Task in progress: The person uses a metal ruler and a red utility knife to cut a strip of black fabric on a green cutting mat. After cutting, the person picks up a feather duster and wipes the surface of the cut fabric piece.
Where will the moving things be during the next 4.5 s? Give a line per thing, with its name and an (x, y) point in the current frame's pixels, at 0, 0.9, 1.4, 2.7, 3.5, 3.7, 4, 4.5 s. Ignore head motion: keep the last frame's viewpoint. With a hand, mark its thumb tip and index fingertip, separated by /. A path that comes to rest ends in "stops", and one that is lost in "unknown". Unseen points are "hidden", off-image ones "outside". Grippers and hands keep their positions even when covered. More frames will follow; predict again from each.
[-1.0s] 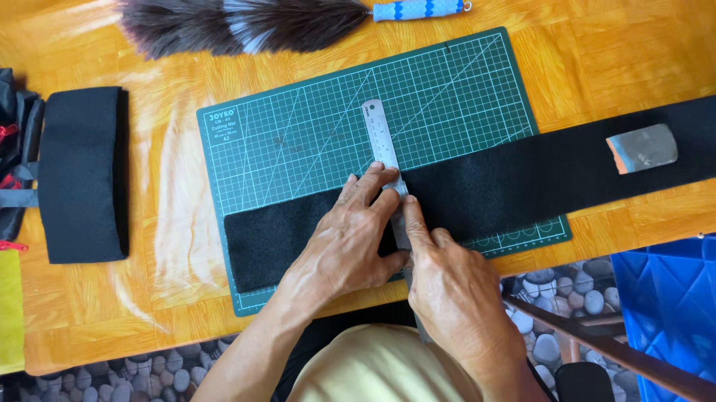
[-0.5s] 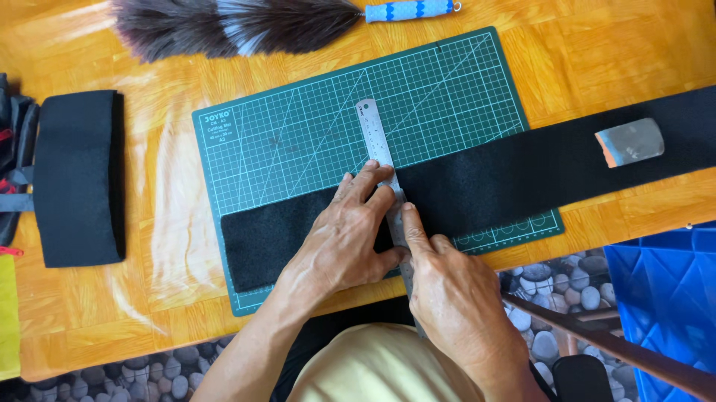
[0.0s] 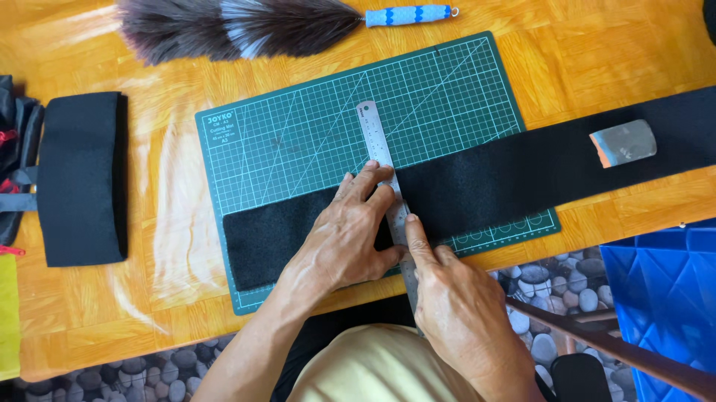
metal ruler: (396, 220) (397, 220) (398, 223) (405, 206) (403, 195) stops
red utility knife: (412, 221) (453, 185) (513, 136) (373, 197) stops
short black fabric piece: (299, 237) (299, 237) (299, 237) (311, 234) (262, 232) (236, 226) (227, 227) (236, 218)
long black fabric strip: (554, 165) (554, 165) (622, 150) (575, 159) stops
feather duster with blue handle: (280, 27) (280, 27) (280, 27) (280, 27) (272, 23) (278, 15) (264, 158) (325, 171)
left hand: (398, 251)/(392, 204) (401, 260)/(391, 207) (407, 262)/(394, 213) (270, 243)/(231, 207) (203, 259)/(201, 245) (182, 268)/(163, 245) (205, 260)/(175, 238) (211, 259)/(180, 239)
right hand: (429, 280)/(412, 218) (432, 215)/(443, 184) (476, 168)/(491, 150) (411, 291)/(426, 246) (360, 51)/(346, 10) (355, 28)/(331, 3) (384, 187)/(325, 179) (439, 198)/(383, 171)

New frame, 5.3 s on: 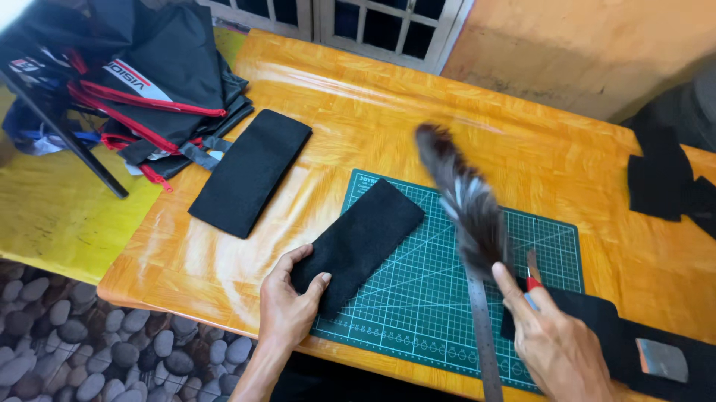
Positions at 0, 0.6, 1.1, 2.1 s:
short black fabric piece: (358, 246) (368, 237) (380, 240) (380, 243)
feather duster with blue handle: (475, 218) (516, 206) (440, 244) (453, 233)
left hand: (326, 275)/(310, 247) (414, 251)/(393, 213) (369, 304)/(385, 292) (389, 325)/(380, 297)
right hand: (519, 317)/(495, 268) (551, 311)/(557, 271) (528, 295)/(493, 263) (540, 304)/(509, 263)

